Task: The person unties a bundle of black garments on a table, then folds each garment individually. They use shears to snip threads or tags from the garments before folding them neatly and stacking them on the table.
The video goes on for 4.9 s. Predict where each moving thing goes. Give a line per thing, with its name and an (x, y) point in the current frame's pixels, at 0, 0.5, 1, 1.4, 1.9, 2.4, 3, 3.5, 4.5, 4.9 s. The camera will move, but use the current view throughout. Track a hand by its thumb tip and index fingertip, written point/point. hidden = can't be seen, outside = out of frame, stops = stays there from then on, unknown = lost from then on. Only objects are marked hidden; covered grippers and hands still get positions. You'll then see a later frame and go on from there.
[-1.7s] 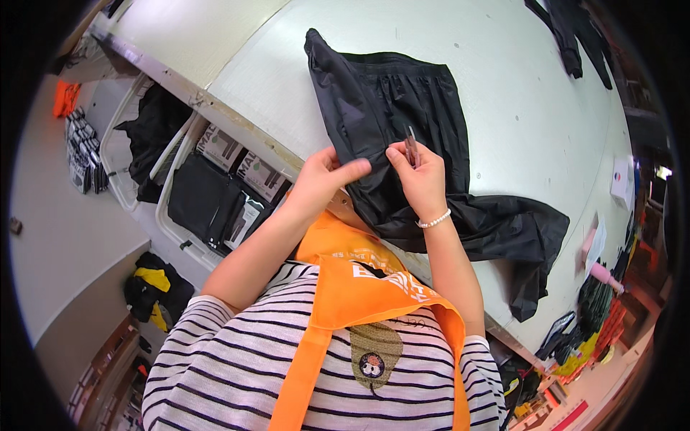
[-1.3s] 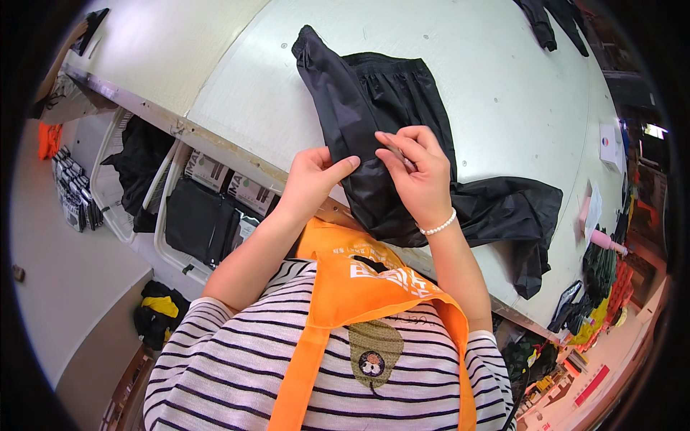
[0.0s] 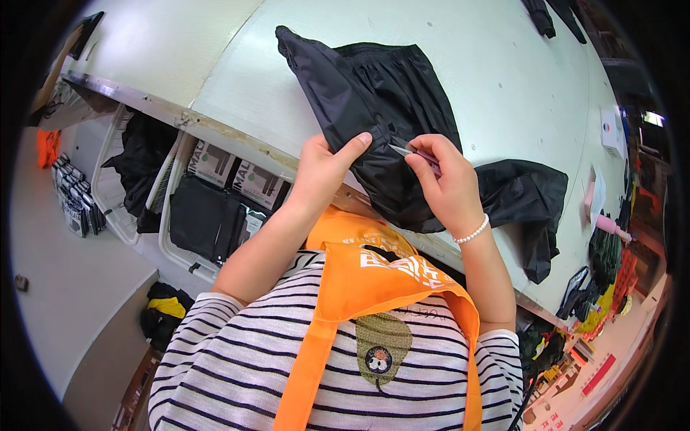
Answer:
black trousers: (404, 189) (403, 192) (398, 191) (404, 190) (406, 186) (405, 185) (406, 189) (392, 175) (402, 172) (404, 174)
small thread snips: (415, 155) (405, 148) (411, 151) (394, 115) (420, 146) (418, 144) (401, 141) (461, 135) (450, 124) (444, 144)
left hand: (367, 137)/(371, 136) (371, 141)/(375, 143) (373, 143)/(376, 140) (373, 141)/(374, 136) (366, 129)/(370, 127) (366, 133)/(369, 129) (364, 134)/(371, 133) (278, 163)/(272, 154) (405, 121)/(408, 125) (407, 122)/(410, 128)
right hand: (412, 155)/(417, 148) (401, 155)/(410, 144) (394, 157)/(405, 155) (382, 118)/(395, 116) (413, 152)/(420, 141) (409, 149)/(420, 139) (397, 148)/(406, 136) (442, 136)/(451, 137) (440, 126)/(433, 125) (426, 136)/(434, 131)

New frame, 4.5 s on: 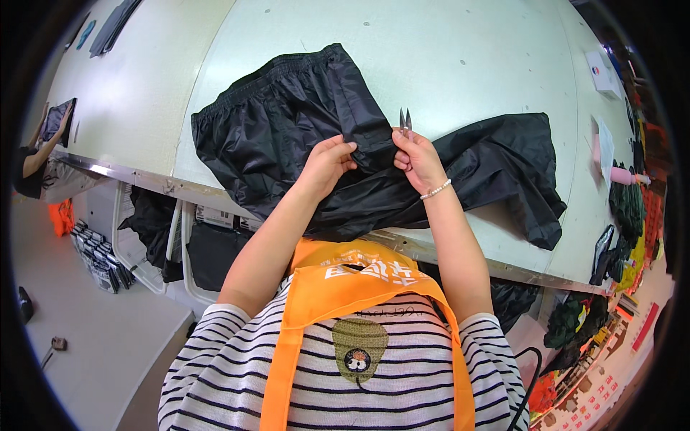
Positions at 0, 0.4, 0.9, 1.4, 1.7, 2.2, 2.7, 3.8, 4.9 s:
black trousers: (367, 192) (368, 193) (372, 193) (367, 186) (369, 186) (370, 189) (369, 190) (362, 188) (341, 155)
small thread snips: (405, 127) (397, 154) (403, 126) (387, 150) (386, 149) (386, 149) (401, 158) (384, 150) (522, 188)
left hand: (355, 140)/(361, 143) (353, 143)/(359, 147) (357, 141)/(358, 146) (358, 137)/(359, 145) (360, 141)/(360, 150) (362, 140)/(363, 150) (360, 136)/(361, 148) (362, 132)/(359, 142) (339, 173)/(313, 143)
right hand: (394, 133)/(389, 133) (374, 152)/(383, 143) (384, 130)/(384, 134) (379, 153)/(390, 145) (378, 151)/(388, 146) (378, 153)/(389, 145) (379, 148)/(385, 145) (379, 156)/(390, 148) (520, 193)/(521, 182)

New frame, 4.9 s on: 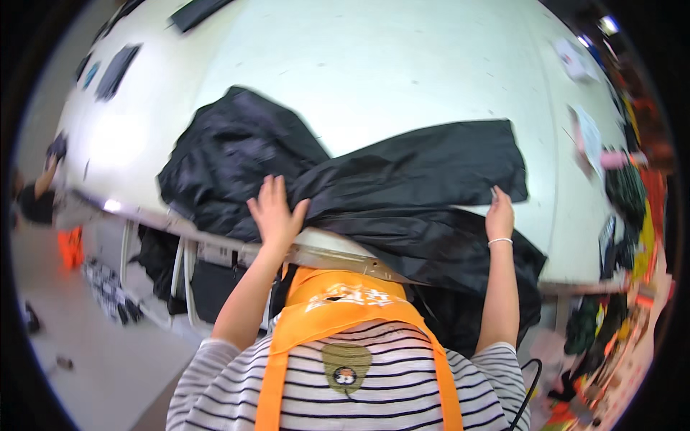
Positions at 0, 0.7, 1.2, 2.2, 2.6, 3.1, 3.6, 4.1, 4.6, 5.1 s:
black trousers: (318, 189) (331, 195) (347, 195) (340, 204) (342, 206) (344, 221) (352, 210) (312, 196) (269, 191) (266, 189)
small thread snips: (495, 194) hidden hidden hidden (556, 248) (560, 182) (550, 105) (289, 153) (231, 133) (238, 140)
left hand: (305, 202)/(279, 177) (255, 210)/(231, 198) (226, 151)/(204, 135) (188, 167)/(165, 172) (340, 202)/(313, 170) (344, 217)/(325, 192) (340, 195)/(323, 180) (217, 138)/(211, 138) (208, 136)/(206, 135) (214, 133)/(213, 133)
right hand: (493, 199)/(492, 188) (484, 167)/(485, 166) (453, 257)/(454, 240) (480, 289)/(479, 277) (552, 242)/(554, 236) (517, 241)/(516, 245) (547, 112)/(538, 108) (281, 149)/(277, 151) (224, 138)/(234, 130) (232, 144)/(239, 138)

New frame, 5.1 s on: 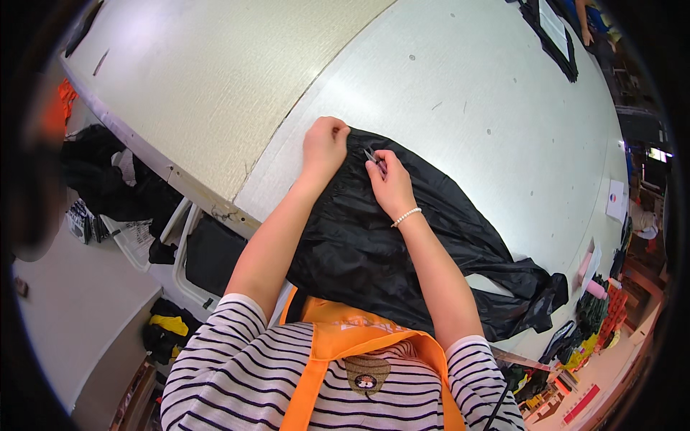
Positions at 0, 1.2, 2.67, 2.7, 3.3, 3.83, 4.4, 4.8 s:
black trousers: (397, 248) (399, 252) (428, 303) (437, 301) (445, 306) (436, 328) (445, 318) (443, 320)
small thread snips: (376, 162) (352, 148) (396, 305) (408, 303) (404, 393) (363, 362) (382, 297) (360, 339)
left hand: (344, 129)/(341, 127) (340, 131)/(332, 133) (273, 276)/(298, 276) (272, 275)/(297, 274) (332, 300)/(345, 287) (318, 288)/(307, 265) (322, 278)/(323, 264) (333, 281)/(335, 268)
right hand: (368, 164)/(376, 158) (353, 152)/(358, 147) (381, 278)/(378, 274) (392, 277)/(388, 273) (363, 314)/(360, 306) (340, 288)/(343, 284) (371, 269)/(379, 251) (357, 293)/(365, 281)

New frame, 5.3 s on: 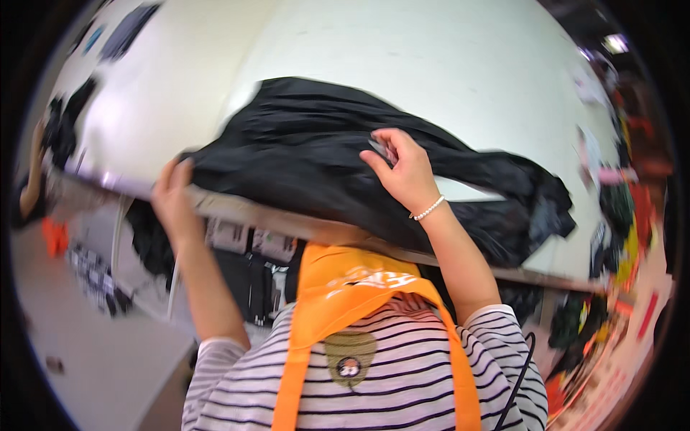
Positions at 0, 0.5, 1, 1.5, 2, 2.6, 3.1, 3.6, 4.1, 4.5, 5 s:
black trousers: (372, 178) (428, 201) (479, 205) (479, 205) (536, 204) (458, 169) (403, 175) (384, 171) (386, 158) (386, 158) (396, 182)
small thread snips: (383, 150) (512, 225) (538, 229) (557, 232) (570, 234) stops
left hand: (186, 165)/(184, 158) (425, 207)/(435, 173) (449, 208)/(453, 181) (389, 207)/(378, 186) (347, 157)/(306, 134) unknown
right hand: (374, 156)/(382, 144) (509, 228)/(511, 225) (545, 293)/(542, 292) (564, 210)/(563, 214) (613, 162)/(615, 156) (566, 199)/(565, 204) (566, 200)/(573, 194) (358, 60)/(364, 59) (355, 128)/(346, 103) (520, 142)/(526, 131) (528, 282)/(535, 281)

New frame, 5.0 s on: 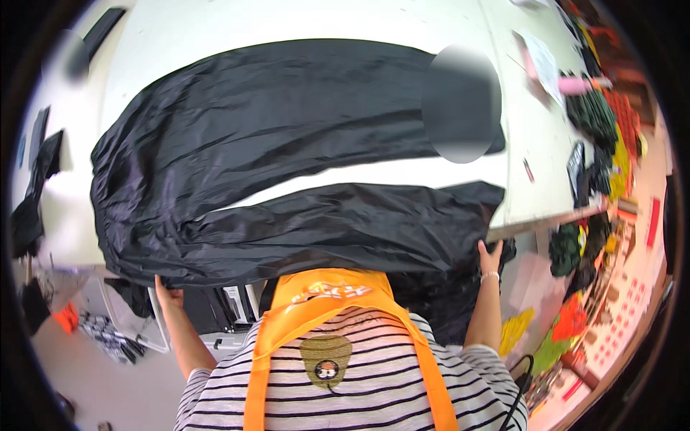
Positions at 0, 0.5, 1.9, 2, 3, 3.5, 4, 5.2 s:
black trousers: (275, 178) (320, 223) (324, 115) (328, 113) (286, 119) (302, 116) (339, 111) (314, 137)
left hand: (156, 273)/(165, 269) (95, 278)/(100, 267) (200, 212)/(158, 182) (197, 209)/(157, 182) (195, 193)/(183, 177) (186, 189)/(171, 172) (177, 201)/(157, 170) (176, 241)/(160, 229)
right hand: (479, 242)/(492, 236) (578, 224)/(568, 219) (489, 115)/(491, 109) (490, 122)/(494, 113) (525, 105)/(525, 112) (515, 123)/(519, 110) (526, 104)/(525, 99) (500, 164)/(506, 170)

